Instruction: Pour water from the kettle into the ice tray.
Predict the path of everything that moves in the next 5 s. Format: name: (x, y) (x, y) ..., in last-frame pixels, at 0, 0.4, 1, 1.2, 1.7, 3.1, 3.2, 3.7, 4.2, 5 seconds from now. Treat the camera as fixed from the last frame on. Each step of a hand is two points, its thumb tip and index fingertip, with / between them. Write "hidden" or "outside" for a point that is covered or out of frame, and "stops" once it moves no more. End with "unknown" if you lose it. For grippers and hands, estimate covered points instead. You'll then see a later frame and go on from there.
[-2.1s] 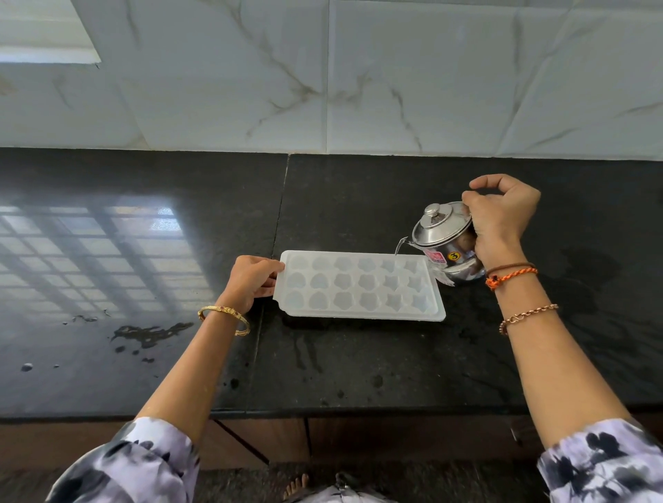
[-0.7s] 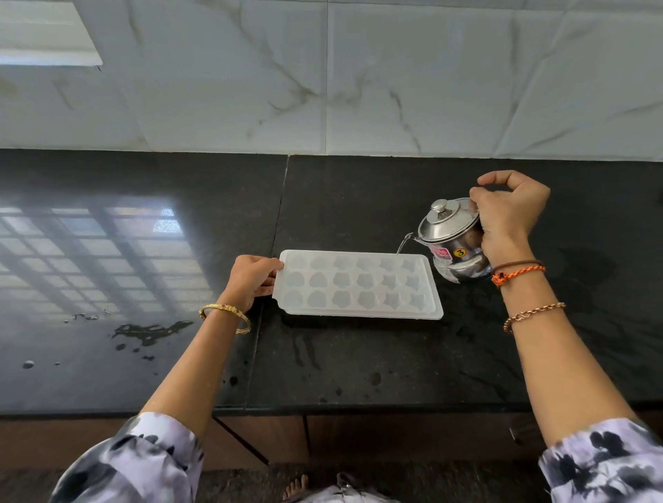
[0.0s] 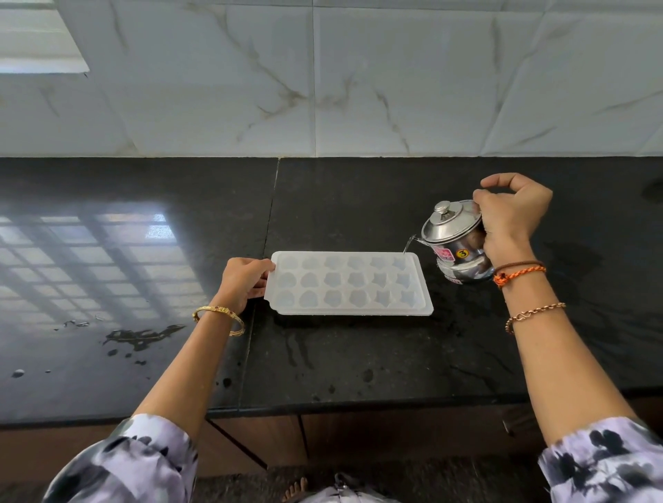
small steel kettle with lid: (458, 242) (463, 242) (463, 242) (462, 246) (463, 259) (466, 260) (464, 260) (442, 259) (439, 258) (412, 257)
right hand: (477, 198)/(480, 183) (482, 198)/(483, 182) (481, 197)/(484, 183) (481, 202)/(484, 187) (482, 214)/(483, 202) (484, 215)/(484, 201) (482, 215)/(482, 201) (454, 211)/(453, 199) (449, 211)/(447, 199) (421, 209)/(416, 200)

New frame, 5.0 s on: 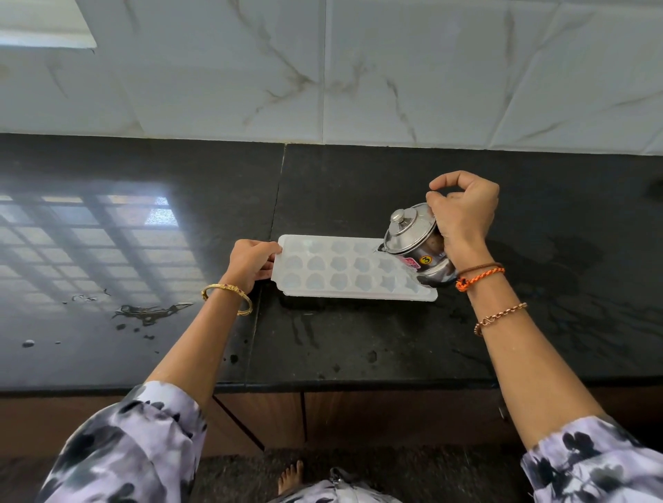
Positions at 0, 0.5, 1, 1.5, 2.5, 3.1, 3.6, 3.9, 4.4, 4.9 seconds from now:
small steel kettle with lid: (421, 243) (417, 239) (414, 240) (390, 234) (379, 234) (366, 231) (364, 231) (362, 231) (340, 228) (337, 227)
right hand: (431, 195)/(427, 185) (428, 190)/(425, 181) (423, 191)/(420, 181) (400, 184)/(395, 177) (386, 185)/(380, 176) (372, 179)/(365, 173) (369, 180)/(361, 173) (369, 179)/(362, 173) (345, 178)/(336, 170) (342, 176)/(334, 169)

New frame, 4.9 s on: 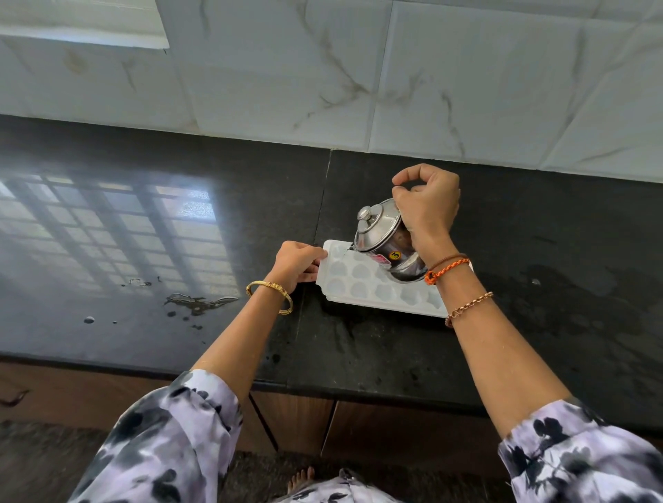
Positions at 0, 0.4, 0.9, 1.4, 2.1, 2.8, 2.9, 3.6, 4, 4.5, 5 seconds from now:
small steel kettle with lid: (388, 238) (388, 238) (389, 252) (387, 256) (397, 260) (418, 267) (419, 267) (422, 268) (439, 272) (440, 272) (446, 274)
right hand: (399, 187)/(392, 179) (400, 188)/(393, 181) (396, 198)/(390, 192) (392, 203)/(385, 197) (401, 206)/(395, 200) (427, 214)/(421, 206) (428, 212)/(421, 206) (431, 212)/(425, 206) (450, 220)/(443, 213) (451, 216)/(443, 210) (457, 217)/(448, 212)

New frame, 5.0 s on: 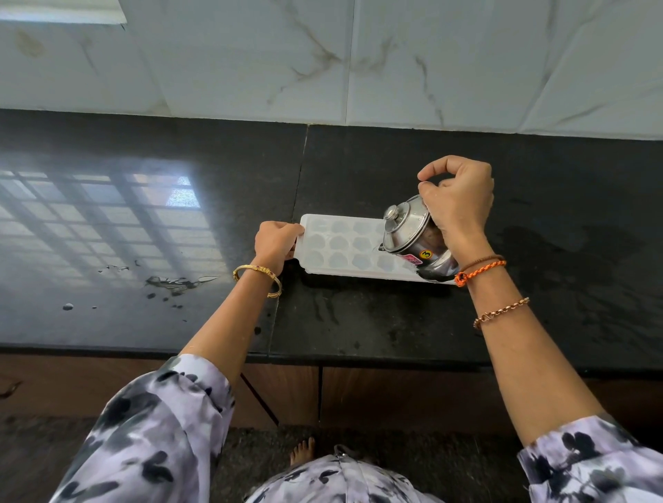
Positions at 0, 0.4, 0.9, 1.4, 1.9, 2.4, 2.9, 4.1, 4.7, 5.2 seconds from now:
small steel kettle with lid: (418, 238) (426, 238) (440, 240) (441, 243) (447, 242) (465, 245) (469, 246) (490, 255) (494, 256) (496, 257)
right hand: (427, 180)/(418, 175) (434, 185)/(428, 176) (452, 185)/(443, 178) (452, 188)/(444, 180) (459, 186)/(451, 180) (480, 191)/(471, 181) (485, 190)/(477, 181) (508, 201)/(500, 190) stops

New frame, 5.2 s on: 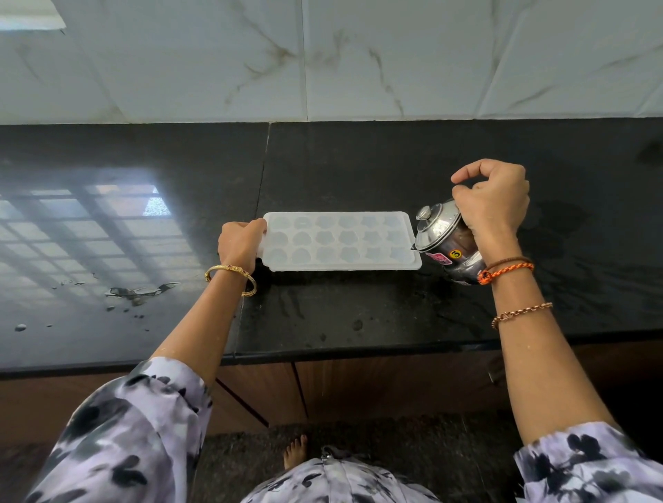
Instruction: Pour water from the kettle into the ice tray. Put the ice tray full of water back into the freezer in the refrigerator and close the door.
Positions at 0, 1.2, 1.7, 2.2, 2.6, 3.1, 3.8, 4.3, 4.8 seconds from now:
small steel kettle with lid: (452, 240) (466, 217) stops
white plastic ice tray: (339, 241) (339, 241) (339, 241) (338, 242) (336, 240) (334, 224) (385, 268) (494, 394) outside
left hand: (264, 228)/(259, 238) (265, 229)/(261, 239) (263, 226)/(266, 236) (262, 223)/(269, 233) (263, 224)/(270, 232) (250, 205)/(256, 211) (287, 228)/(289, 244) (383, 293)/(384, 317) (617, 410)/(623, 446)
right hand: (460, 187)/(450, 175) (510, 192)/(524, 195) (409, 217)/(406, 211) (413, 233)/(408, 250) (409, 232)/(403, 243) (415, 219)/(406, 232) (491, 278)/(479, 285) outside/(629, 468) outside

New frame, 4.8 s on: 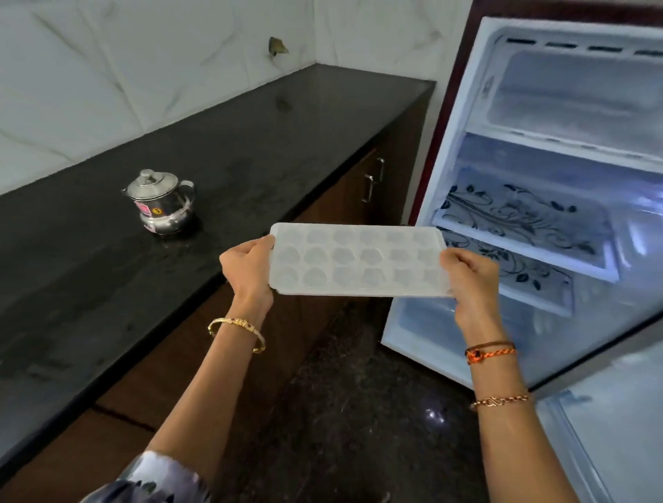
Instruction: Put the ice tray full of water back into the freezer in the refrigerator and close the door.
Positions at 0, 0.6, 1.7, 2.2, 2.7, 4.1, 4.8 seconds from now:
white plastic ice tray: (359, 259) (503, 243) (584, 149) (582, 126) (574, 119) (565, 110) (574, 109)
left hand: (270, 236)/(278, 248) (423, 203)/(428, 211) (513, 127)/(520, 123) (513, 108)/(527, 100) (509, 105)/(501, 106) (510, 90)/(502, 95) (527, 88)/(506, 94)
right hand: (442, 256)/(437, 272) (597, 261)/(585, 267) outside/(657, 173) outside (649, 125)/(648, 130) (636, 109)/(631, 117) (638, 97)/(634, 114)

